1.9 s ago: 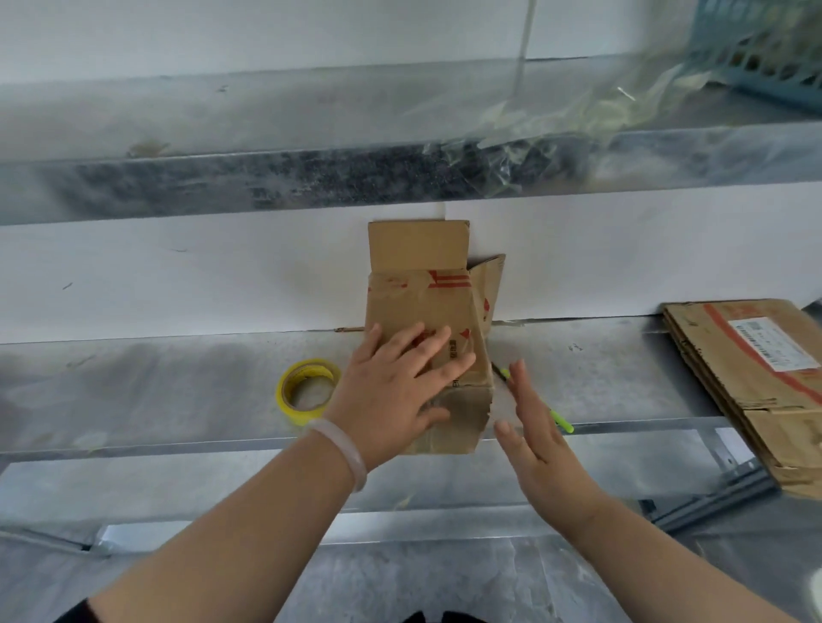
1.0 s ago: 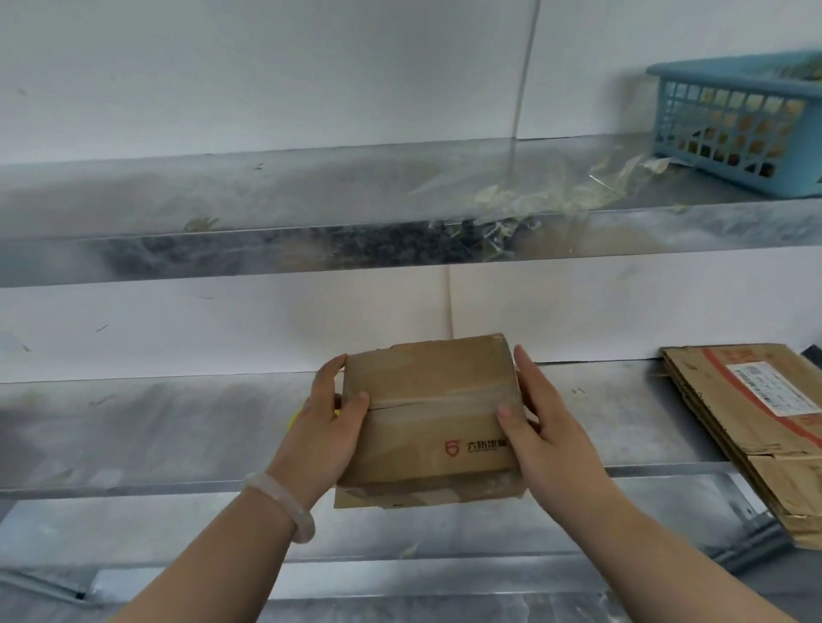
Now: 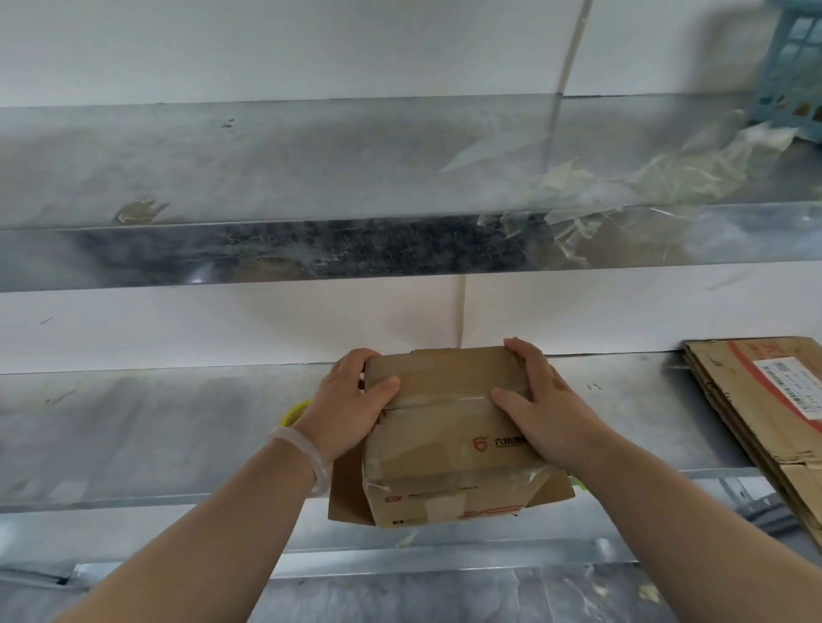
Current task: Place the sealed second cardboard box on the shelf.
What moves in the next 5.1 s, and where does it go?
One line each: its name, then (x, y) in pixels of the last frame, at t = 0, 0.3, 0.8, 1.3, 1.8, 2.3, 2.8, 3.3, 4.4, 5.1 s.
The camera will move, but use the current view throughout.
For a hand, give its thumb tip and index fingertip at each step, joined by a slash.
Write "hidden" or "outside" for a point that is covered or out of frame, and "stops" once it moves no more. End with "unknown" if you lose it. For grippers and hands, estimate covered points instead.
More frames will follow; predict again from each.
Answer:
brown cardboard box with two white labels: (450, 434) (448, 438) (452, 445) (456, 452) (489, 429) (473, 470) (481, 461) (342, 460) outside outside
left hand: (395, 370)/(391, 360) (388, 368)/(382, 336) (443, 403)/(411, 346) (375, 401)/(382, 394) (372, 451)/(378, 391) (367, 471)/(375, 443) (385, 482)/(391, 463) (140, 513)/(168, 470) outside outside
right hand: (492, 382)/(500, 334) (490, 385)/(490, 340) (471, 397)/(491, 340) (490, 407)/(539, 357) (590, 431)/(585, 386) (586, 443)/(555, 433) (584, 433)/(568, 428) (494, 418)/(472, 425) outside outside

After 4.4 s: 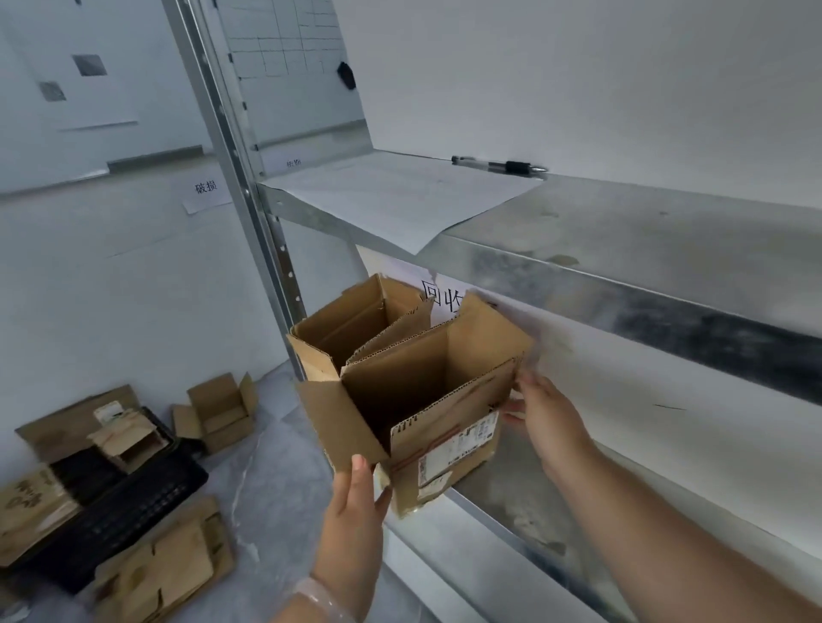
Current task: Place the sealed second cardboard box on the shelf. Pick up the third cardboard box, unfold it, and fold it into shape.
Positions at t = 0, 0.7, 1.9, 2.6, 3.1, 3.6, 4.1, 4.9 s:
brown cardboard box with two white labels: (417, 405) (392, 364) hidden hidden hidden hidden hidden hidden
left hand: (362, 476)/(357, 462) (401, 507)/(406, 450) unknown
right hand: (518, 375)/(498, 374) (458, 454)/(480, 402) unknown

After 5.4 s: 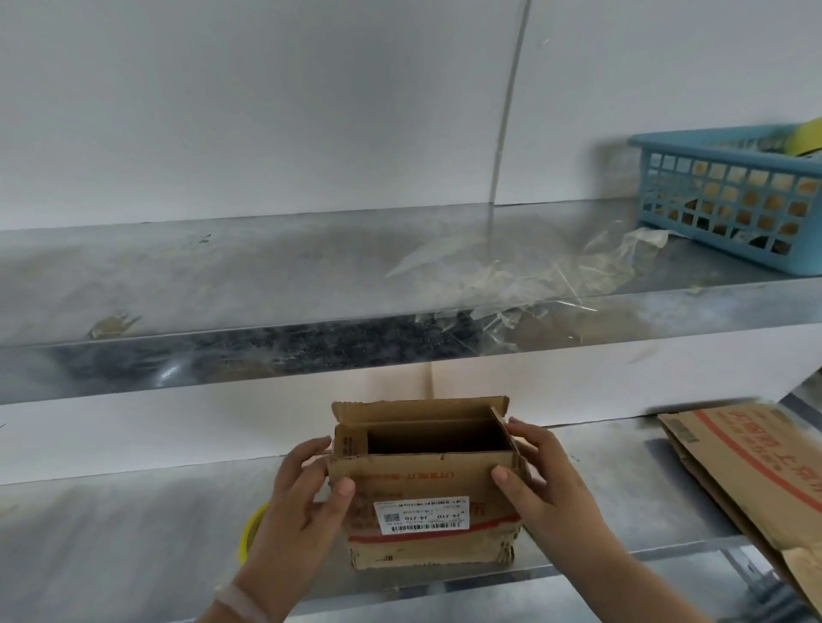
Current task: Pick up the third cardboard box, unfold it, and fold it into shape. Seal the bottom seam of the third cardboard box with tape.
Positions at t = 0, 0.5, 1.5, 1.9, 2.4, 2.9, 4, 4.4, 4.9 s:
cardboard box with red stripe and white barcode label: (426, 486) (420, 484) (417, 498) (421, 495) (456, 508) (457, 509) (455, 508) (448, 507) (446, 506)
yellow roll of tape: (261, 534) (261, 534) (261, 534) (261, 534) (261, 534) (261, 534) (261, 534) (261, 534) (331, 469)
left hand: (356, 474)/(364, 460) (350, 464)/(370, 472) (368, 462)/(376, 443) (373, 459)/(378, 445) (412, 467)/(412, 439) (422, 474)/(434, 444) (426, 480)/(424, 449) (339, 523)/(331, 493) (310, 455)/(334, 444)
right hand: (496, 468)/(504, 424) (468, 475)/(470, 426) (478, 483)/(470, 419) (481, 480)/(475, 424) (511, 490)/(504, 437) (505, 490)/(501, 433) (482, 486)/(475, 434) (483, 477)/(478, 444) (481, 481)/(472, 440)

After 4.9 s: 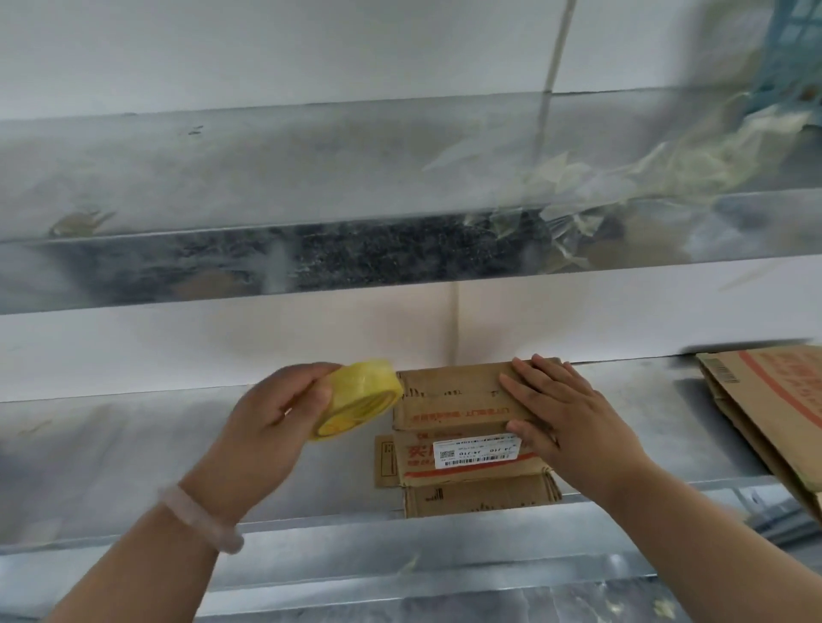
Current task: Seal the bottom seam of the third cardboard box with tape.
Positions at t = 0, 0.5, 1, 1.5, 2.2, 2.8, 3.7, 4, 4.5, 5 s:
yellow roll of tape: (353, 398) (484, 366) (503, 367) (521, 356) (488, 358) (478, 360) (470, 360) (474, 361) (486, 358) (485, 359)
left hand: (331, 383)/(357, 372) (487, 332)/(503, 336) (518, 337)/(528, 343) (559, 322)/(529, 339) (523, 348)/(491, 362) (519, 346)/(465, 366) (510, 354)/(476, 354) (517, 352)/(482, 357) (531, 353)/(501, 347) (529, 353)/(499, 351)
right hand: (511, 415)/(500, 373) (528, 384)/(506, 358) (539, 336)/(541, 352) (552, 339)/(548, 355) (599, 326)/(590, 333) (552, 345)/(570, 355) (593, 348)/(607, 352) (592, 350)/(608, 355) (581, 372)/(598, 376) (549, 393)/(560, 399)

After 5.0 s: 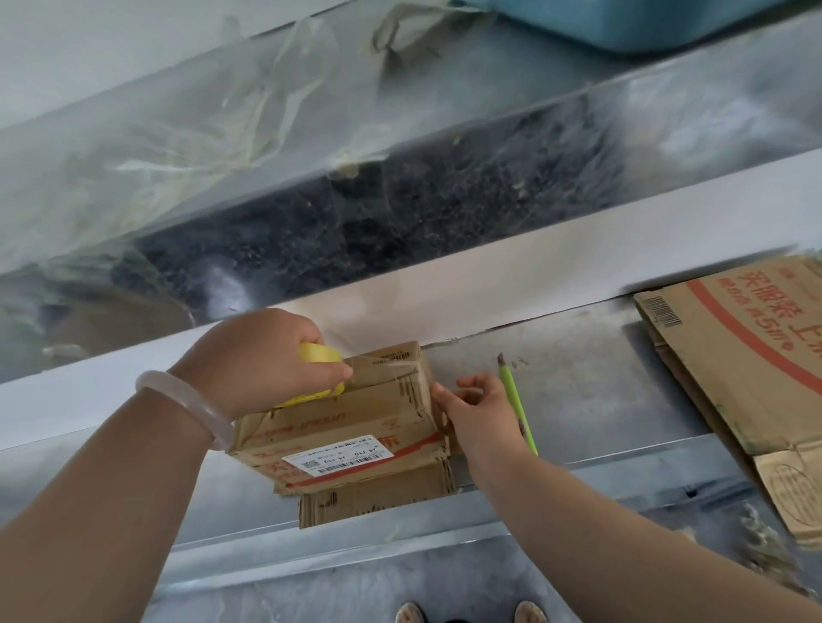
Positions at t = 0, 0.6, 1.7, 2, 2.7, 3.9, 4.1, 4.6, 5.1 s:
yellow roll of tape: (308, 375) (302, 378) (298, 381) (297, 381) (292, 382) (325, 379) (326, 380) (321, 378) (312, 371)
left hand: (355, 361)/(326, 362) (349, 366)/(314, 372) (345, 371)/(314, 372) (344, 372)/(312, 370) (326, 354)/(319, 368) (365, 362)/(341, 379) (362, 366)/(325, 385) (368, 357)/(328, 381) (350, 348)/(333, 353)
right hand: (434, 381)/(453, 383) (418, 350)/(431, 315) (360, 363)/(375, 361) (392, 339)/(400, 347) (438, 352)/(440, 356) (430, 407)/(440, 411) (440, 434)/(450, 422) (365, 428)/(383, 331) (366, 417)/(380, 355)

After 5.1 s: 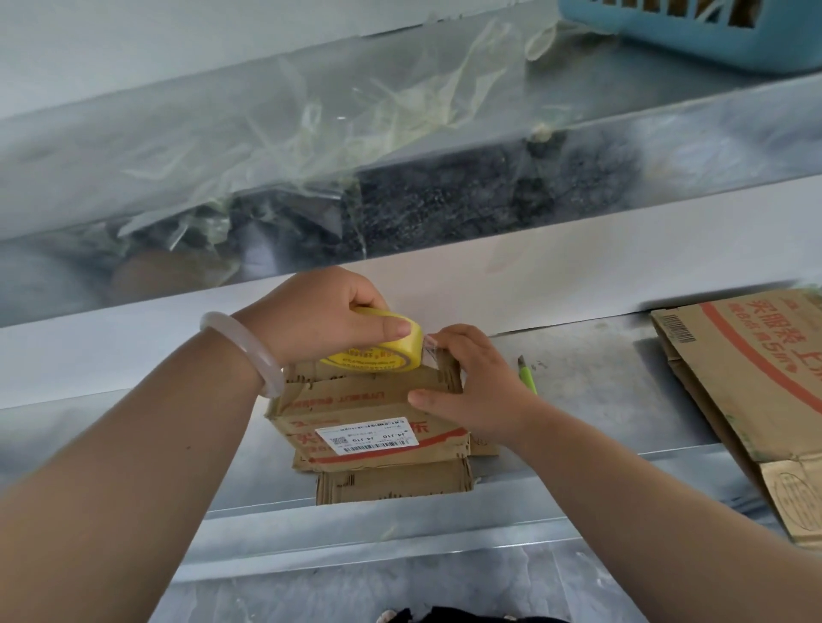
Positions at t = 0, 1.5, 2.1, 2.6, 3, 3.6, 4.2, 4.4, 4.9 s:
yellow roll of tape: (374, 342) (299, 349) (229, 359) (216, 401) (221, 410) (231, 424) (246, 434) (243, 435) (220, 451)
left hand: (413, 323)/(392, 328) (347, 342)/(306, 338) (275, 354)/(280, 340) (264, 381)/(265, 377) (265, 383)/(275, 387) (272, 392)/(288, 399) (289, 397)/(288, 401) (285, 394)/(286, 394) (257, 433)/(276, 408)
right hand: (407, 395)/(420, 341) (418, 395)/(424, 349) (417, 402)/(421, 353) (415, 403)/(418, 355) (405, 395)/(419, 351) (415, 396)/(402, 372) (339, 428)/(398, 379) (348, 431)/(396, 377) (357, 430)/(390, 370)

